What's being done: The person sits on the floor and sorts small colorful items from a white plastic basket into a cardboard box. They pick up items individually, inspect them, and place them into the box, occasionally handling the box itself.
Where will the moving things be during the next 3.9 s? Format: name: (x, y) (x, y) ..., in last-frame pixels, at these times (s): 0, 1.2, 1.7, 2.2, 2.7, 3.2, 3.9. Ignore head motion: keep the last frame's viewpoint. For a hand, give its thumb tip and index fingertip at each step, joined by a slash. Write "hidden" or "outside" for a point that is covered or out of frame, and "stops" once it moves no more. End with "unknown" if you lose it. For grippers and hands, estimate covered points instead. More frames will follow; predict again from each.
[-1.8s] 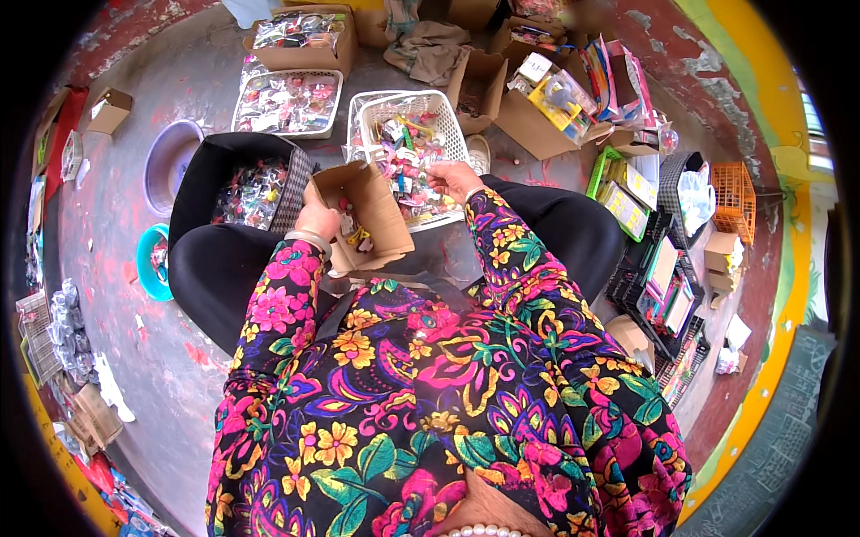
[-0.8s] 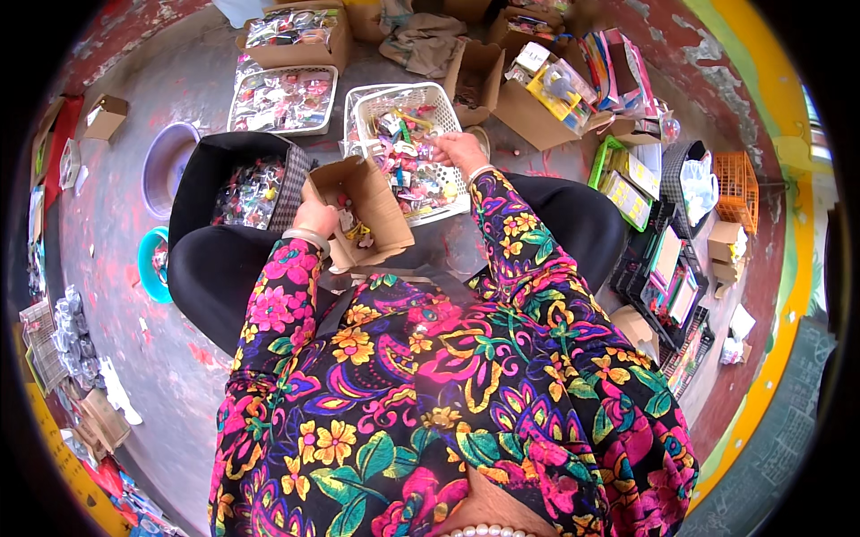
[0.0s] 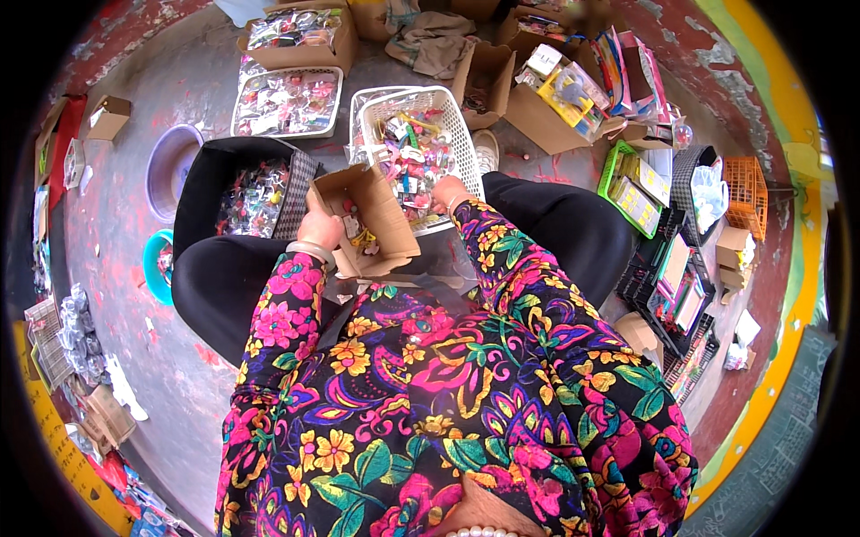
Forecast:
small white trinket: hidden (429, 159) (388, 192) (350, 227) stops
right hand: (430, 198)/(434, 203) (433, 156)/(432, 144) (387, 187)/(376, 175) (437, 173)/(443, 169) (432, 194)/(436, 193) (430, 154)/(427, 146) (414, 170)/(411, 168)

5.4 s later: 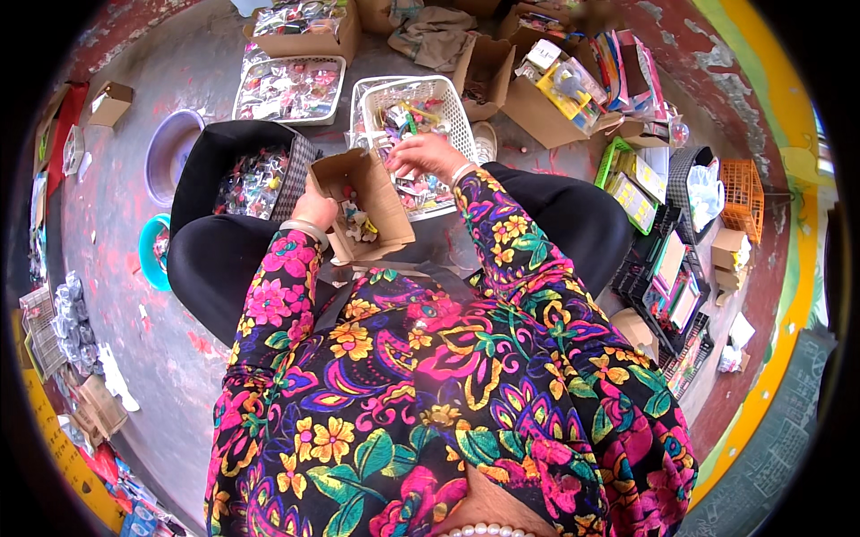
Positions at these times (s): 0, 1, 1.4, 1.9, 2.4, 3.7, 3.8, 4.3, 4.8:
light blue hair clip: hidden hidden (430, 162) (387, 168) (346, 223) (346, 223) (346, 223) (346, 223) hidden
pink and white trinket: hidden hidden hidden hidden hidden (440, 158) (434, 154) (412, 138) (387, 153)
right hand: (397, 159)/(393, 160) (420, 185)/(421, 183) (435, 162)/(432, 154) (402, 159)/(389, 152) (416, 183)/(420, 184) (442, 149)/(444, 152) (443, 148)/(444, 152) (435, 132)/(436, 139) (396, 152)/(391, 156)

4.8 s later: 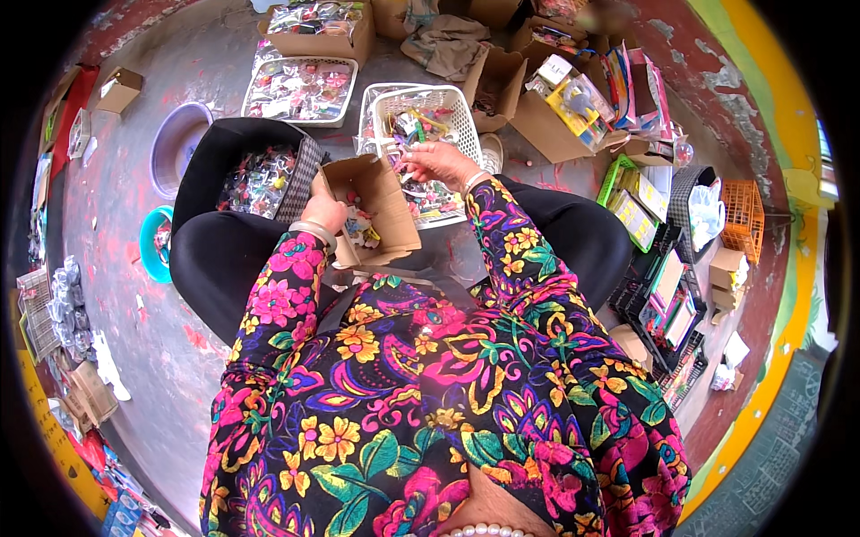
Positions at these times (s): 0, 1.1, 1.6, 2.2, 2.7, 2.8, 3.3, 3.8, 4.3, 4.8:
pale blue packaged trinket: hidden hidden hidden (432, 151) (384, 180) hidden hidden hidden hidden hidden
right hand: (405, 158)/(400, 162) (440, 188)/(445, 186) (435, 189)/(439, 189) (442, 149)/(439, 150) (383, 184)/(383, 186) (386, 174)/(387, 176) (424, 132)/(420, 136) (447, 181)/(449, 180) (448, 197)/(447, 193) (444, 201)/(443, 197)

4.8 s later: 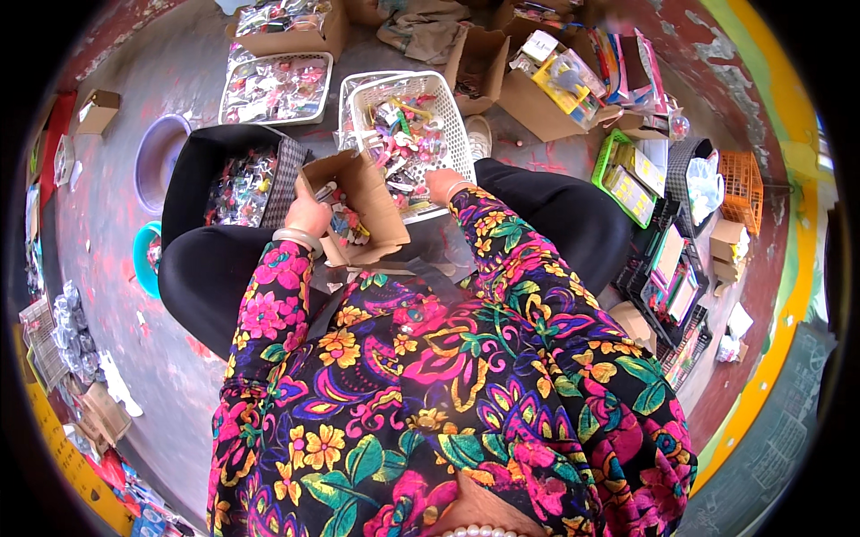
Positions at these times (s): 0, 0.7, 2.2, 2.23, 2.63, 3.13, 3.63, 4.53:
small pink hair clip: hidden hidden (377, 151) (374, 154) (360, 155) hidden hidden hidden
purple and white trinket: hidden hidden hidden hidden hidden (386, 141) (405, 139) hidden
right hand: (434, 189)/(433, 185) (435, 195)/(434, 187) (383, 134)/(380, 145) (377, 140)/(377, 150) (371, 148)/(363, 153) (390, 131)/(377, 142) (409, 152)/(413, 151) (396, 191)/(400, 180)

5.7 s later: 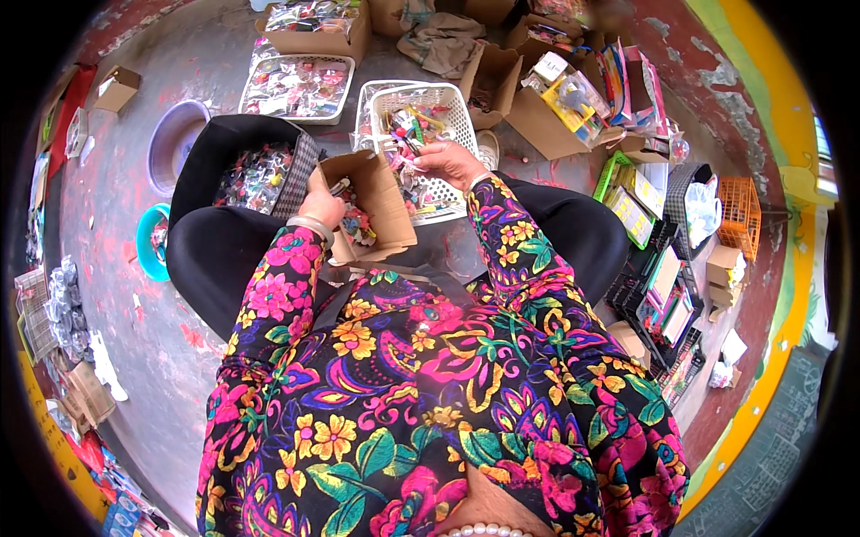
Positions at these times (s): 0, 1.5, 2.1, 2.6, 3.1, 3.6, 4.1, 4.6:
thin yellow hair clip: hidden hidden hidden hidden (420, 162) (372, 188) hidden hidden
right hand: (418, 159)/(419, 161) (442, 197)/(440, 198) (424, 213)/(439, 207) (426, 211)/(427, 204) (438, 163)/(434, 152) (390, 178)/(387, 168) (394, 164)/(389, 162) (383, 167)/(373, 177)

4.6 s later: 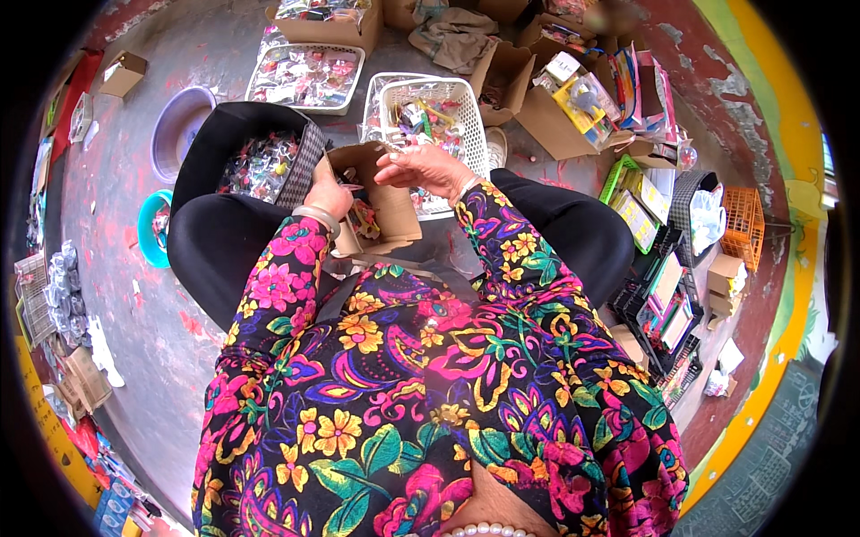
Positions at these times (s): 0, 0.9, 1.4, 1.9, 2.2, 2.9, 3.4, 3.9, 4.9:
round yellow trinket: hidden hidden hidden hidden hidden (417, 154) (398, 192) (404, 135) (406, 135)
right hand: (392, 158)/(382, 169) (456, 186)/(459, 182) (452, 196)/(454, 194) (450, 199)/(452, 198) (446, 195)/(445, 194) (427, 137)/(409, 132) (386, 165)/(377, 170) (418, 136)/(402, 125) (417, 133)/(410, 116)

